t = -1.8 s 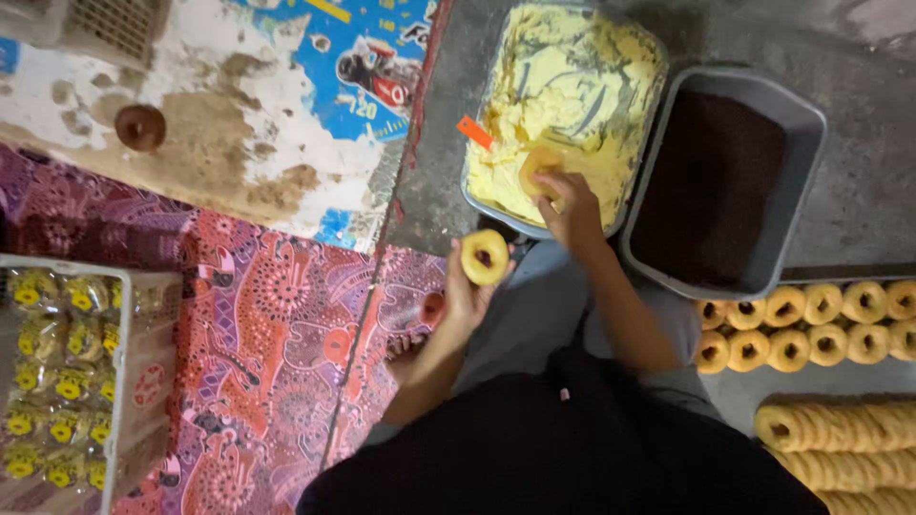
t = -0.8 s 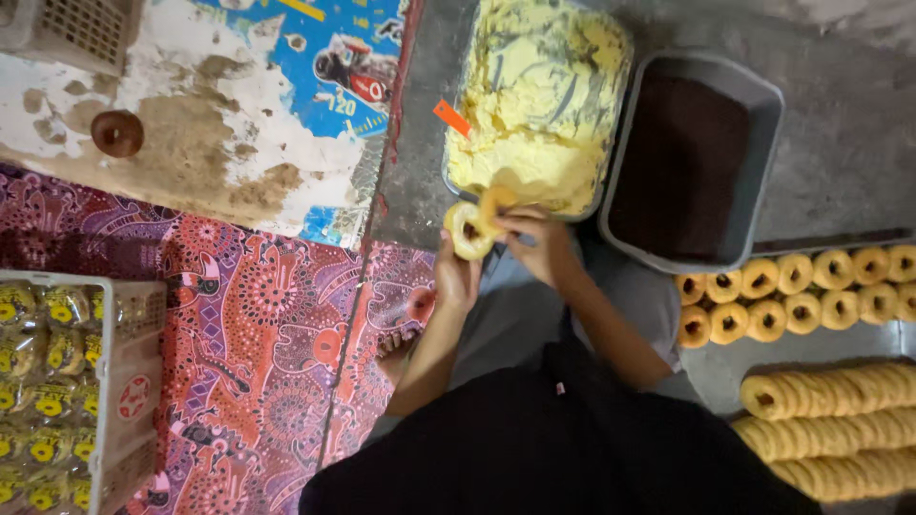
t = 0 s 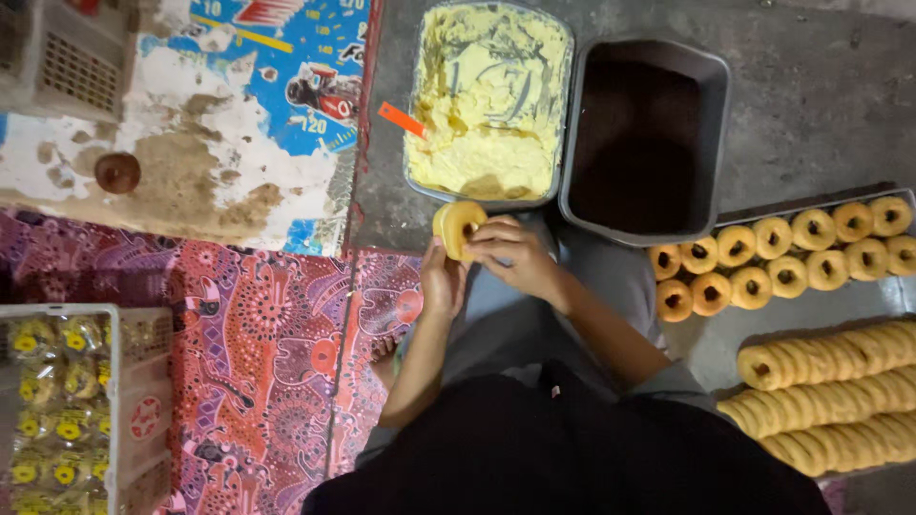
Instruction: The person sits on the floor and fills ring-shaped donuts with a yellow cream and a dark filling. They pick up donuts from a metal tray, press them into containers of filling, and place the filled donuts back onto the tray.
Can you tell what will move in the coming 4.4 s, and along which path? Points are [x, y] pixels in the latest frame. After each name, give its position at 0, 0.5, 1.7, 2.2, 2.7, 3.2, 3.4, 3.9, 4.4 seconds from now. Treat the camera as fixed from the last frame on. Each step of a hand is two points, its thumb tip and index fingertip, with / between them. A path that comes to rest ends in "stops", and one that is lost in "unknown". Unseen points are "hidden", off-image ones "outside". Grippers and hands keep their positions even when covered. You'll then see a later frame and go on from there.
ring donut: [444, 226] [424, 248] [600, 183] hidden hidden hidden hidden hidden hidden
ring donut: [464, 229] [435, 232] [696, 143] [786, 235] [642, 344] stops
ring donut: hidden hidden hidden hidden hidden hidden [584, 282] [509, 265] [445, 251]
ring donut: hidden hidden hidden hidden hidden [695, 270] [589, 256] [458, 293] [487, 191]
left hand: [433, 239]/[449, 224] [411, 253]/[422, 234] [588, 180]/[609, 179] [629, 174]/[624, 138] [599, 199]/[600, 175] [624, 246]/[631, 239] [577, 245]/[587, 240] [441, 275]/[444, 260] [416, 251]/[434, 241]
right hand: [487, 257]/[480, 243] [464, 247]/[452, 235] [638, 204]/[649, 188] [721, 254]/[729, 248] [714, 305]/[739, 305] [689, 281]/[728, 267] [581, 311]/[602, 265] [464, 325]/[453, 293] [484, 219]/[482, 207]

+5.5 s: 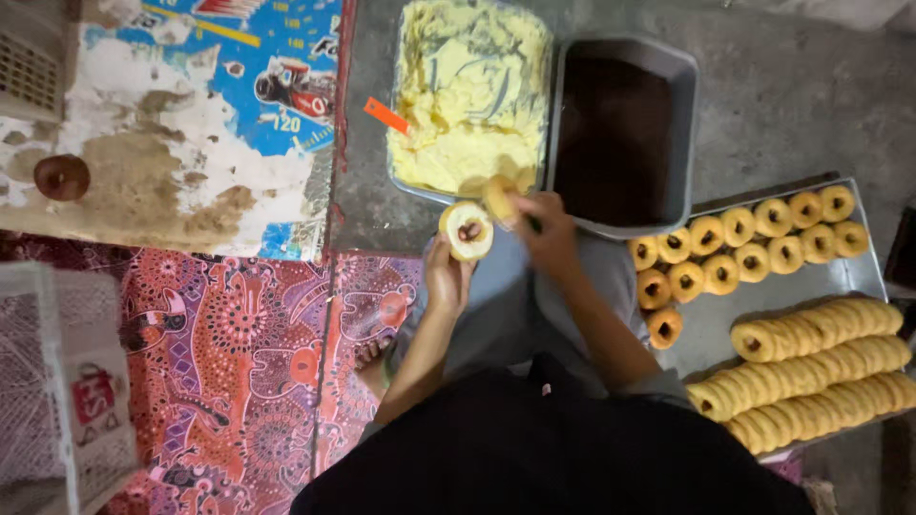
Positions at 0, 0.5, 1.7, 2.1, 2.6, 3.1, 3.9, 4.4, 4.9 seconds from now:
ring donut: [467, 232] [528, 216] [583, 150] [593, 140] [583, 162] hidden hidden hidden hidden
ring donut: [501, 202] [589, 175] [638, 161] [654, 150] [619, 123] [724, 225] [699, 282] stops
gray tub of dark sprinkles: [623, 136] [623, 136] [623, 136] [623, 136] [623, 136] [623, 136] [658, 62] [648, 92] [621, 97]
left hand: [442, 233]/[459, 220] [497, 210]/[529, 202] [562, 146]/[580, 142] [583, 153]/[580, 145] [577, 155]/[591, 146] [568, 141]/[570, 130] [519, 174]/[545, 173] [513, 179]/[542, 179] [505, 171]/[526, 169]
right hand: [514, 210]/[519, 186] [587, 210]/[607, 189] [643, 181]/[653, 157] [651, 161]/[655, 152] [634, 152]/[651, 125] [722, 227]/[721, 225] [608, 169]/[599, 164] [609, 190]/[607, 197] [707, 240]/[693, 231]

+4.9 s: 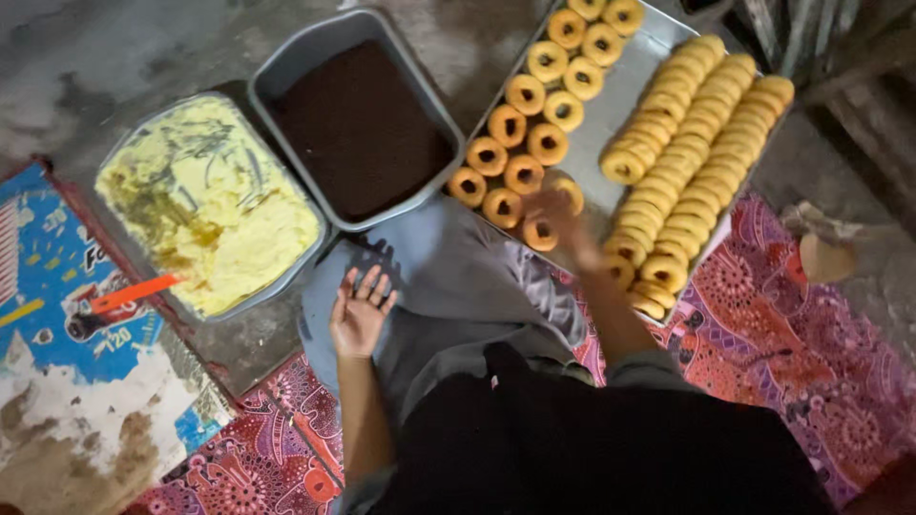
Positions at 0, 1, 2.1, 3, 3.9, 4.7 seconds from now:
ring donut: hidden [404, 306] [351, 374] [383, 319] [369, 327] [320, 419]
orange spatula: [135, 293] [135, 293] [135, 293] [226, 229] [344, 278] [324, 320]
left hand: [338, 291]/[354, 272] [371, 314]/[391, 286] [349, 381]/[344, 364] [380, 326]/[349, 323] [367, 336]/[361, 319] [322, 422]/[310, 413]
right hand: [543, 193]/[530, 192] [414, 300]/[409, 285] [228, 379]/[194, 377] [236, 218]/[233, 225] [379, 284]/[363, 280] [355, 331]/[336, 318]

